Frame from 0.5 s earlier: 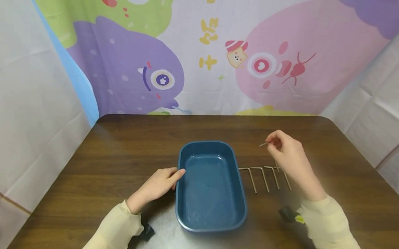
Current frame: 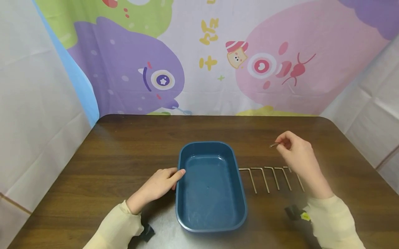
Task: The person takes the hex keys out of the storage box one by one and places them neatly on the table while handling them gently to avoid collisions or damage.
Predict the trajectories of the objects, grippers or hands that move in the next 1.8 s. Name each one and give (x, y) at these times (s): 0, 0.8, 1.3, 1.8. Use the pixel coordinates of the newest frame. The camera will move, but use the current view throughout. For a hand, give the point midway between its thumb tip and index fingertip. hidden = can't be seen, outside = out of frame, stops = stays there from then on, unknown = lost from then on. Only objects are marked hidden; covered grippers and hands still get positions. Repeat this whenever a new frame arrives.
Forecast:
metal L-shaped hex key: (281, 149) (291, 153) (299, 163) (306, 169)
right hand: (273, 143) (284, 148) (289, 154) (296, 160)

